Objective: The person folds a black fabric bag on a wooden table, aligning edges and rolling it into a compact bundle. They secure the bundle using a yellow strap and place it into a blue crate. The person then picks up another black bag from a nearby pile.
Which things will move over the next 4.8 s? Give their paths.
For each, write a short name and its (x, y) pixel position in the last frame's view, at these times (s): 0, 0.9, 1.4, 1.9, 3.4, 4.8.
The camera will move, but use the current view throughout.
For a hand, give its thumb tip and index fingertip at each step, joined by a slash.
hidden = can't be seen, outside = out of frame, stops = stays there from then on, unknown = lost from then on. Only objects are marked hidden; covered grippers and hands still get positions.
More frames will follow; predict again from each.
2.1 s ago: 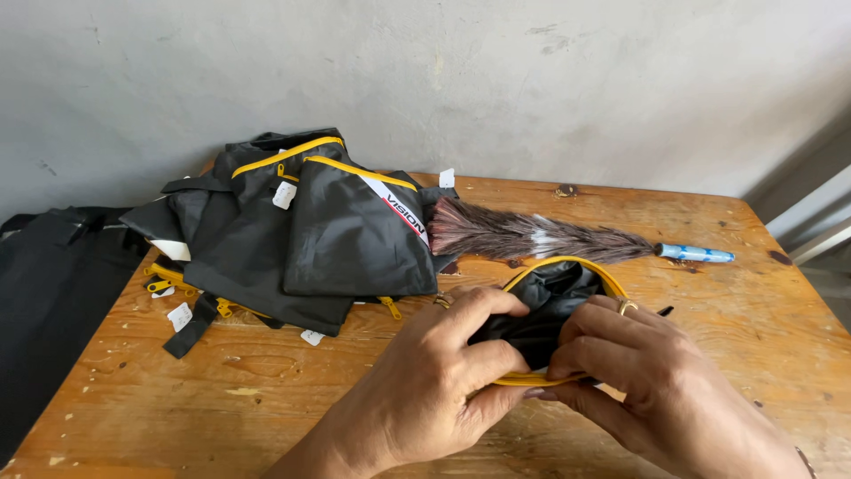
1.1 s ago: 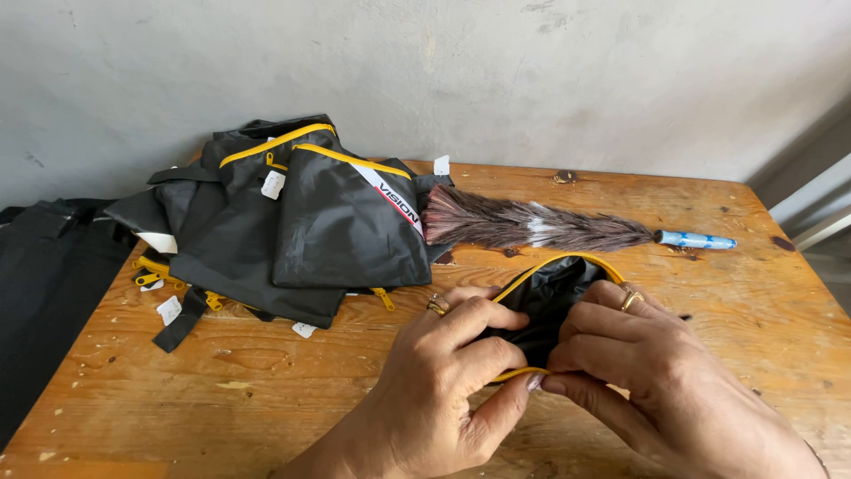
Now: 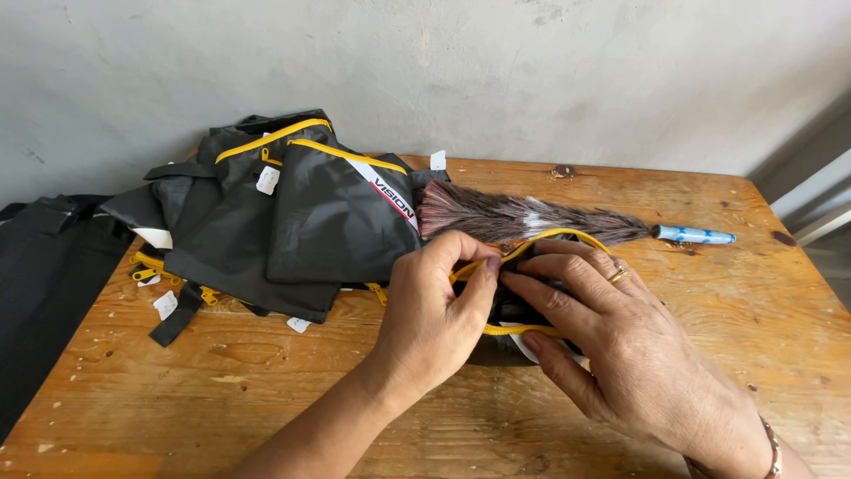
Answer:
black VISION pouch with yellow zipper: (527, 306) (531, 292) (533, 293) (526, 299) (607, 322) (571, 332)
left hand: (494, 260)/(498, 263) (517, 341)/(544, 259) (540, 327)/(540, 242) (521, 279)/(544, 248) (547, 348)/(559, 305) (525, 322)/(542, 282)
right hand: (524, 336)/(501, 273) (551, 272)/(524, 250) (537, 310)/(544, 288) (547, 283)/(549, 281) (539, 366)/(529, 335) (590, 261)/(611, 284)

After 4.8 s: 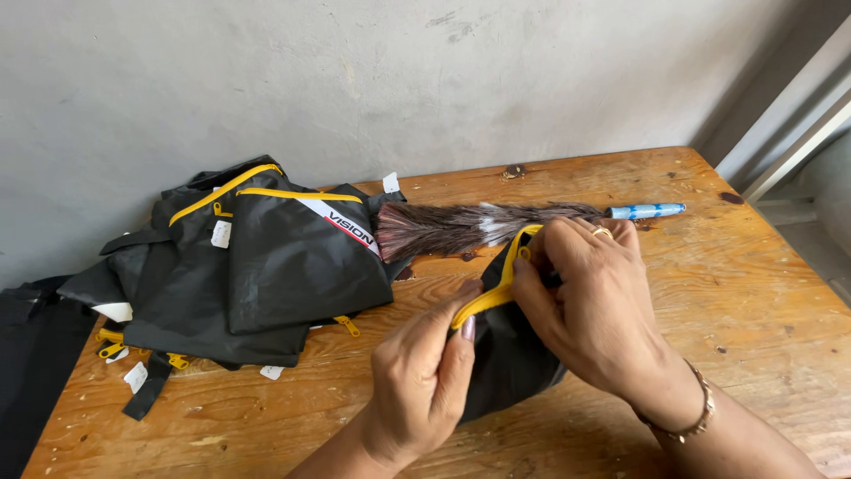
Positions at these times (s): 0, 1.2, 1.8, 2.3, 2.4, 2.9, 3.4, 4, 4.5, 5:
black VISION pouch with yellow zipper: (512, 333) (511, 342) (500, 322) (500, 323) (499, 322) (497, 318) (501, 320) (508, 323) (510, 324) (501, 336)
left hand: (464, 332)/(474, 290) (499, 358)/(479, 324) (495, 361)/(494, 294) (519, 342)/(482, 319) (517, 339)/(483, 319) (514, 340)/(495, 315) (516, 359)/(501, 306) (515, 348)/(496, 324) (515, 347)/(497, 323) (493, 342)/(513, 317)
right hand: (522, 260)/(545, 278) (486, 319)/(510, 329) (517, 351)/(492, 312) (517, 330)/(492, 310) (521, 332)/(502, 300) (515, 335)/(501, 314) (513, 340)/(504, 340) (522, 350)/(515, 286) (524, 349)/(518, 298) (476, 329)/(492, 321)

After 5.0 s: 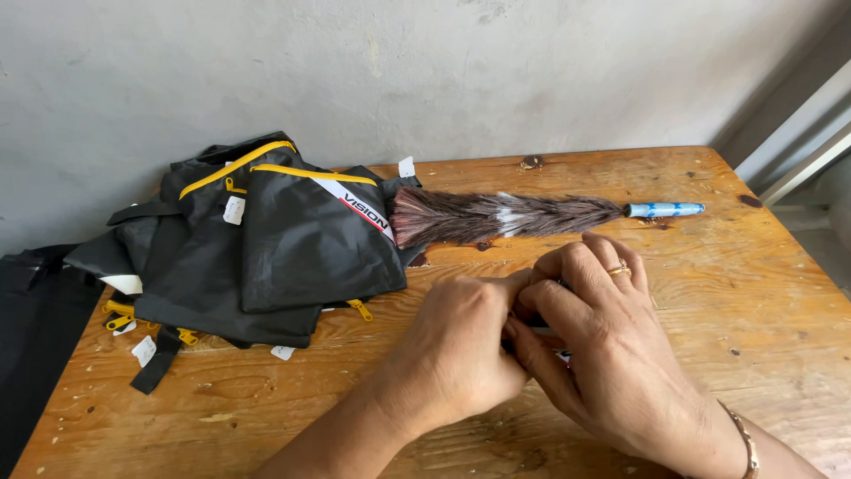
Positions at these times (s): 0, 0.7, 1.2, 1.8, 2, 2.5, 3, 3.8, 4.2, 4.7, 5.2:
black VISION pouch with yellow zipper: (532, 330) (538, 322) (526, 333) (521, 335) (506, 337) (506, 310) (492, 377) (493, 353) (487, 351) (506, 363) (522, 330)
left hand: (521, 335)/(542, 311) (550, 346)/(527, 299) (578, 355)/(537, 328) (548, 333)/(521, 298) (529, 337)/(512, 307) (497, 302)/(474, 269) (480, 305)/(456, 266) (525, 357)/(514, 290) (510, 345)/(493, 294) (500, 300)/(479, 289) (462, 387)/(504, 361)
right hand: (509, 322)/(525, 315) (557, 296)/(593, 305) (547, 306)/(577, 322) (599, 261)/(629, 267) (592, 257)/(603, 256) (561, 263)/(542, 244) (513, 299)/(528, 243) (496, 374)/(507, 293) (502, 354)/(532, 281) (527, 308)/(559, 265) (559, 436)/(540, 400)

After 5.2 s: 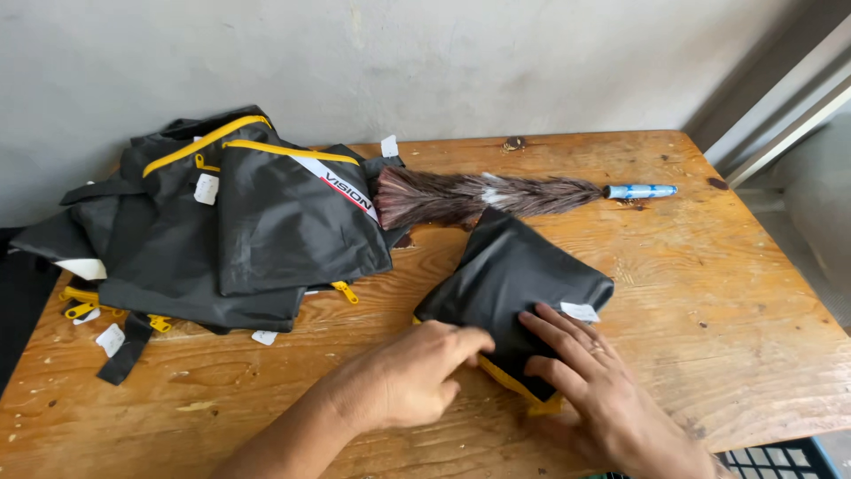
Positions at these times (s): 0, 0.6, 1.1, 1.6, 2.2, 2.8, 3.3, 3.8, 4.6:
black VISION pouch with yellow zipper: (512, 306) (512, 308) (513, 309) (506, 310) (538, 294) (501, 322) (516, 328) (508, 317) (496, 326)
left hand: (455, 363)/(495, 336) (576, 366)/(538, 269) (575, 375)/(533, 276) (572, 375)/(524, 277) (586, 392)/(533, 279) (488, 249)/(487, 243) (519, 310)/(503, 254) (497, 269)/(441, 239) (519, 248)/(488, 252)
right hand: (549, 405)/(530, 372) (510, 266)/(510, 215) (506, 267)/(503, 225) (488, 250)/(502, 207) (539, 274)/(553, 240) (473, 422)/(479, 410) (509, 344)/(537, 269) (538, 292)/(574, 245) (503, 251)/(521, 249)

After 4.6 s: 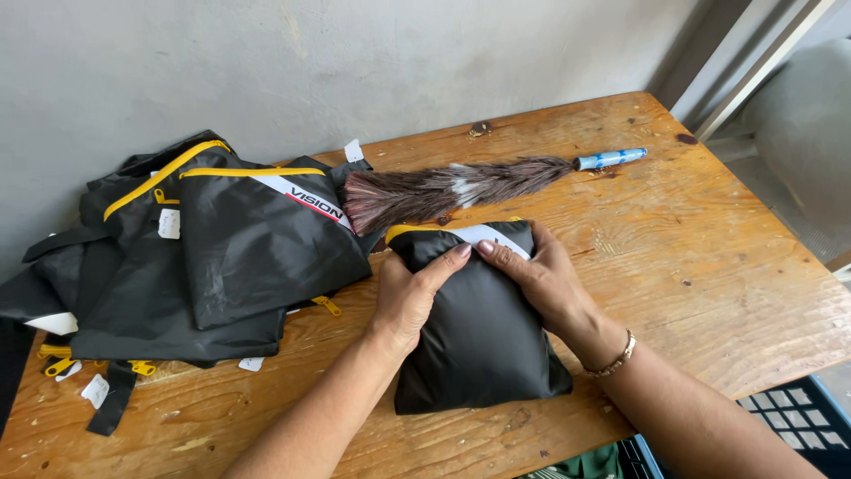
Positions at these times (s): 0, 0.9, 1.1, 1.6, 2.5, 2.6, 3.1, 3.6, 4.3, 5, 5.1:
black VISION pouch with yellow zipper: (476, 317) (486, 314) (487, 315) (512, 308) (501, 306) (498, 309) (480, 289) (785, 394) outside outside outside
left hand: (484, 237)/(457, 244) (494, 256)/(477, 231) (496, 268)/(481, 225) (510, 270)/(495, 236) (452, 241)/(452, 272) (442, 243)/(450, 275) (415, 218)/(382, 202) (670, 394)/(633, 313) outside outside outside
right hand: (473, 242)/(493, 236) (542, 233)/(545, 249) (552, 235)/(553, 250) (572, 216)/(565, 226) (522, 241)/(534, 260) (517, 240)/(529, 258) (510, 302)/(504, 231) (831, 473)/(829, 331) outside outside/(735, 460) (734, 478)/(728, 460)

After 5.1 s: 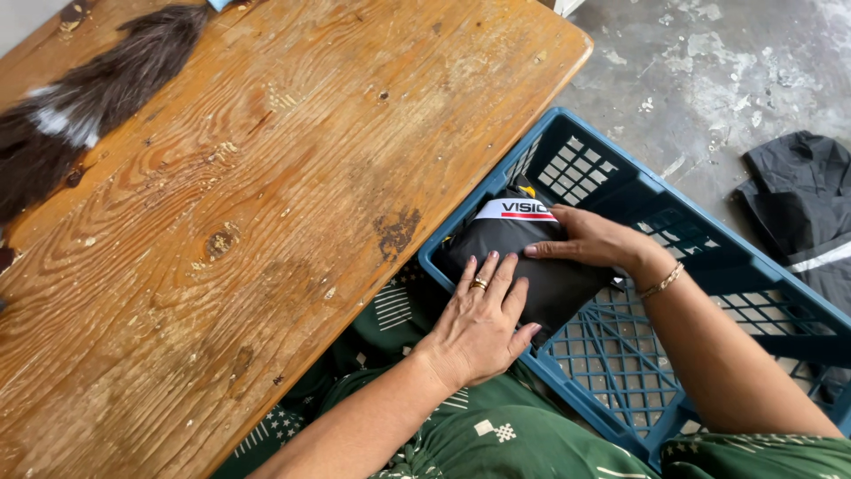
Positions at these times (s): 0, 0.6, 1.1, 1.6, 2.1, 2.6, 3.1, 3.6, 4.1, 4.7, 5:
black VISION pouch with yellow zipper: (528, 263) (522, 270) (518, 261) (519, 260) (521, 266) (517, 270) (509, 269) (508, 270) (503, 286) hidden hidden
left hand: (540, 330)/(523, 279) (547, 332)/(526, 260) (551, 347)/(517, 268) (554, 337)/(517, 265) (550, 344)/(556, 270) (551, 343)/(550, 274) (556, 343)/(525, 260) (555, 335)/(523, 260) (528, 351)/(514, 312) outside outside
right hand: (520, 257)/(527, 238) (522, 213)/(520, 199) (508, 254)/(505, 216) (536, 239)/(535, 209) (533, 192)/(513, 238) (508, 208)/(511, 230) (519, 245)/(528, 220) (515, 243)/(524, 222) (515, 274)/(525, 236) (436, 350)/(452, 359) (429, 343)/(450, 332)

